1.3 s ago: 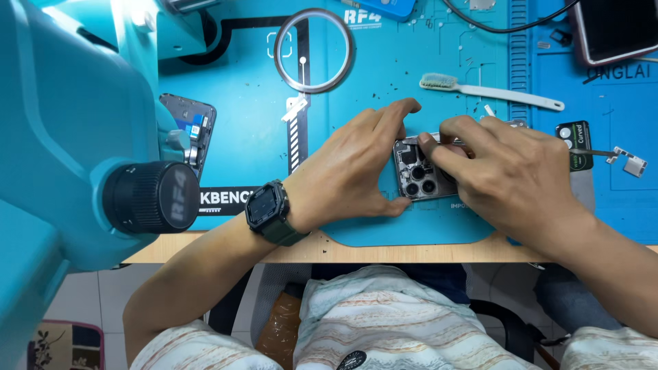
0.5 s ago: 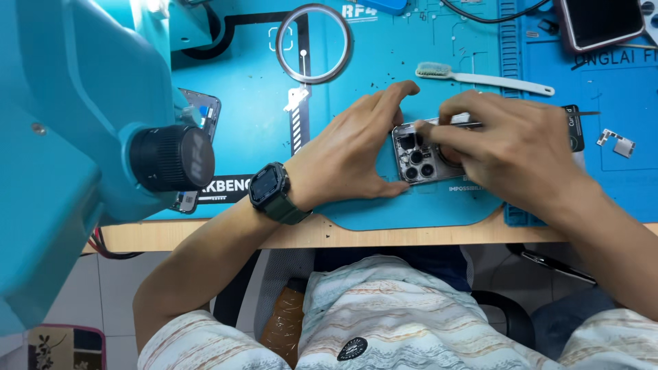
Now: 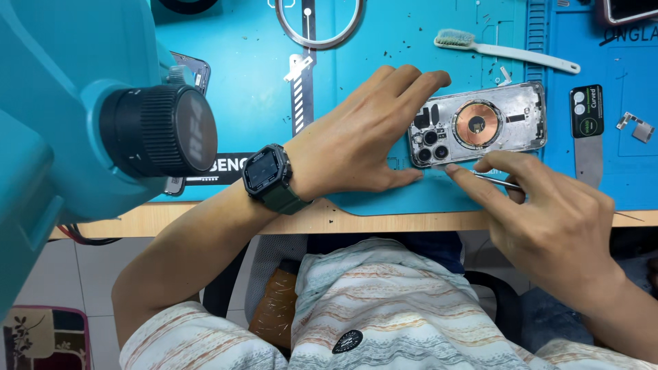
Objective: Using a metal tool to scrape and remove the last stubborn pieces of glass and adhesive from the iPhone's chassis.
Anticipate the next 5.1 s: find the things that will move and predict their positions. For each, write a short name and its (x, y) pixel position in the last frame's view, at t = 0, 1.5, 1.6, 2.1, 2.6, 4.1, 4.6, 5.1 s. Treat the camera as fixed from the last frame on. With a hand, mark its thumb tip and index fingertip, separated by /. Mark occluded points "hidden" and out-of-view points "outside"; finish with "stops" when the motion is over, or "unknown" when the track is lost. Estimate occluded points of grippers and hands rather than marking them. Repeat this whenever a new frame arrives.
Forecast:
thin metal scraping tool: (545, 194) (539, 189) (533, 194) (511, 243) (510, 242) (527, 241) (530, 228) (531, 219)
left hand: (424, 182)/(447, 86) (417, 168)/(454, 91) (417, 162)/(453, 87) (427, 172)/(449, 104) (428, 174)/(448, 105) (429, 177)/(438, 113) stops
right hand: (507, 171)/(452, 169) (460, 174)/(466, 173) (456, 176)/(467, 175) (449, 186)/(459, 199) (449, 181)/(457, 197) (460, 182)/(455, 193) (453, 178)/(462, 193) (459, 182)/(464, 189)

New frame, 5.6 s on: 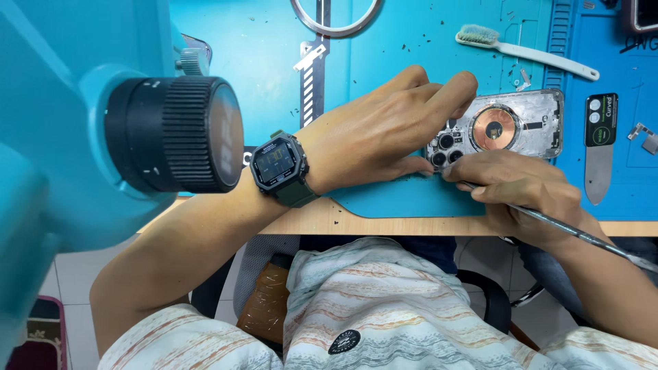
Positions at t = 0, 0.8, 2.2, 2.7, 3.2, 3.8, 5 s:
thin metal scraping tool: (551, 221) (554, 208) (555, 197) (554, 195) (549, 196) (554, 189) (549, 228)
left hand: (430, 171)/(455, 115) (429, 154)/(457, 114) (428, 169)/(456, 112) (425, 162)/(457, 110) (429, 153)/(459, 114) (426, 171)/(457, 110) (424, 171)/(450, 111)
right hand: (469, 200)/(478, 197) (480, 173)/(484, 186) (482, 176)/(489, 184) (472, 169)/(476, 188) (473, 169)/(473, 183) (465, 171)/(485, 179) (459, 182)/(479, 190)

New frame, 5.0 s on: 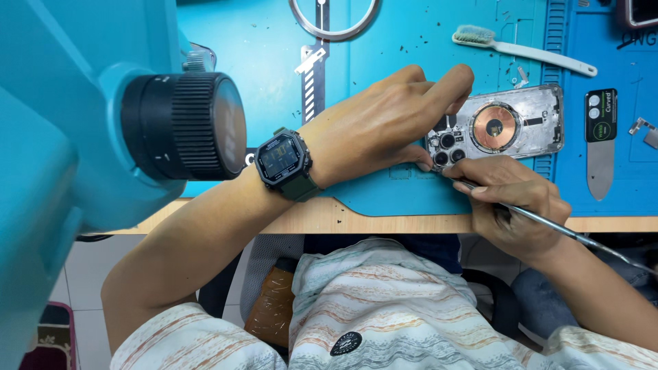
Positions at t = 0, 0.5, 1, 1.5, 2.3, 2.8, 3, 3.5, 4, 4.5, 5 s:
thin metal scraping tool: (550, 224) (546, 230) (586, 190) (562, 169) (568, 171) (586, 188) (592, 195) (558, 185) (560, 157) (560, 160) (560, 166)
left hand: (425, 171)/(448, 111) (426, 171)/(450, 112) (432, 173)/(447, 113) (430, 174)/(448, 114) (432, 178)/(451, 113) (433, 186)/(455, 123) (437, 180)/(460, 120) (435, 180)/(455, 115) (433, 182)/(454, 118) (434, 179)/(451, 121) (432, 181)/(450, 122)
right hand: (460, 181)/(479, 188) (464, 177)/(461, 190) (513, 173)/(551, 174) (483, 163)/(520, 169) (483, 164)/(510, 176) (651, 199)/(621, 207) (591, 207)/(532, 172) (535, 190)/(474, 169) (533, 171)/(461, 163) (534, 161)/(459, 162) (538, 160)/(453, 161)

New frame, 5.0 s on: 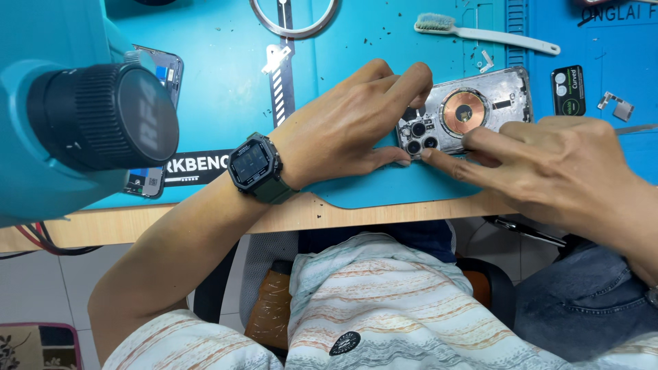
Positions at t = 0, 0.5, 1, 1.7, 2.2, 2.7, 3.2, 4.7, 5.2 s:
thin metal scraping tool: (532, 144) (526, 147) (527, 149) (533, 160) (534, 162) (533, 164) (529, 174) (525, 197) (521, 205)
left hand: (409, 168)/(416, 107) (411, 167)/(415, 110) (411, 167)/(417, 106) (410, 167)/(417, 105) (416, 168)/(417, 112) (403, 159)/(421, 109) (406, 158)/(423, 108) (407, 154)/(416, 106) (404, 153)/(416, 106)
right hand: (512, 141)/(429, 147) (510, 150)/(423, 155) (506, 153)/(433, 151) (511, 153)/(437, 150) (513, 155)/(436, 151) (499, 157)/(429, 151) (489, 162)/(428, 152) (470, 171)/(429, 156) (470, 179)/(427, 156)

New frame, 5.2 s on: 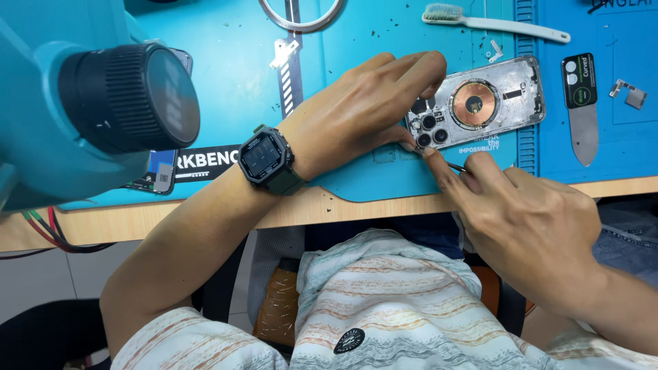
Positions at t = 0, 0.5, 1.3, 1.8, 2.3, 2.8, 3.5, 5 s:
thin metal scraping tool: (529, 197) (526, 199) (518, 202) (520, 201) (503, 181) (479, 187) (497, 149) hidden
left hand: (409, 148)/(421, 100) (406, 142)/(422, 100) (407, 144)/(421, 100) (415, 149)/(421, 101) (417, 153)/(428, 94) (407, 144)/(433, 91) (418, 155)/(426, 92) outside
right hand: (477, 172)/(433, 150) (478, 172)/(434, 150) (470, 165)/(432, 148) (468, 168)/(438, 153) (443, 157)/(454, 149) (431, 153)/(429, 155) (479, 153)/(476, 151) outside

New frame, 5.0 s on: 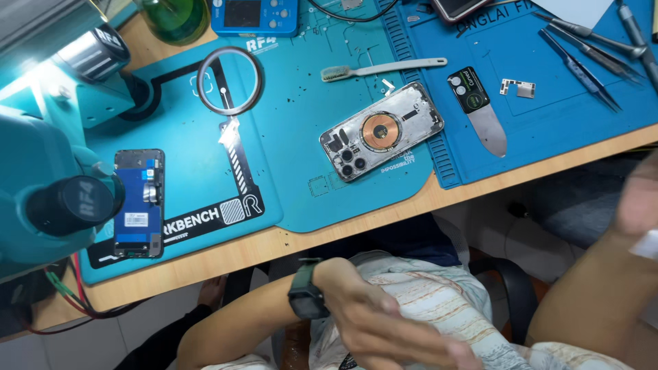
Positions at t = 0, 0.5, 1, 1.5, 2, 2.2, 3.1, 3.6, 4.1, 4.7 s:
thin metal scraping tool: hidden (488, 185) (452, 139) (451, 164) (451, 180) (443, 171) (443, 170) (456, 179) (460, 182) (450, 178)
left hand: outside/(452, 350) (389, 179)/(383, 110) (396, 156)/(395, 95) (393, 158)/(384, 116) (395, 160)/(382, 115) (393, 157)/(382, 99) (392, 160)/(375, 110) (395, 159)/(376, 111) (395, 160)/(375, 115) (396, 160)/(373, 121)
right hand: outside (458, 167)/(471, 159) (422, 145)/(425, 100) (413, 151)/(448, 154) (403, 184)/(427, 115) (396, 193)/(421, 100) (398, 208)/(412, 98) (408, 223)/(422, 117) (410, 224)/(439, 137) (407, 218)/(428, 105)

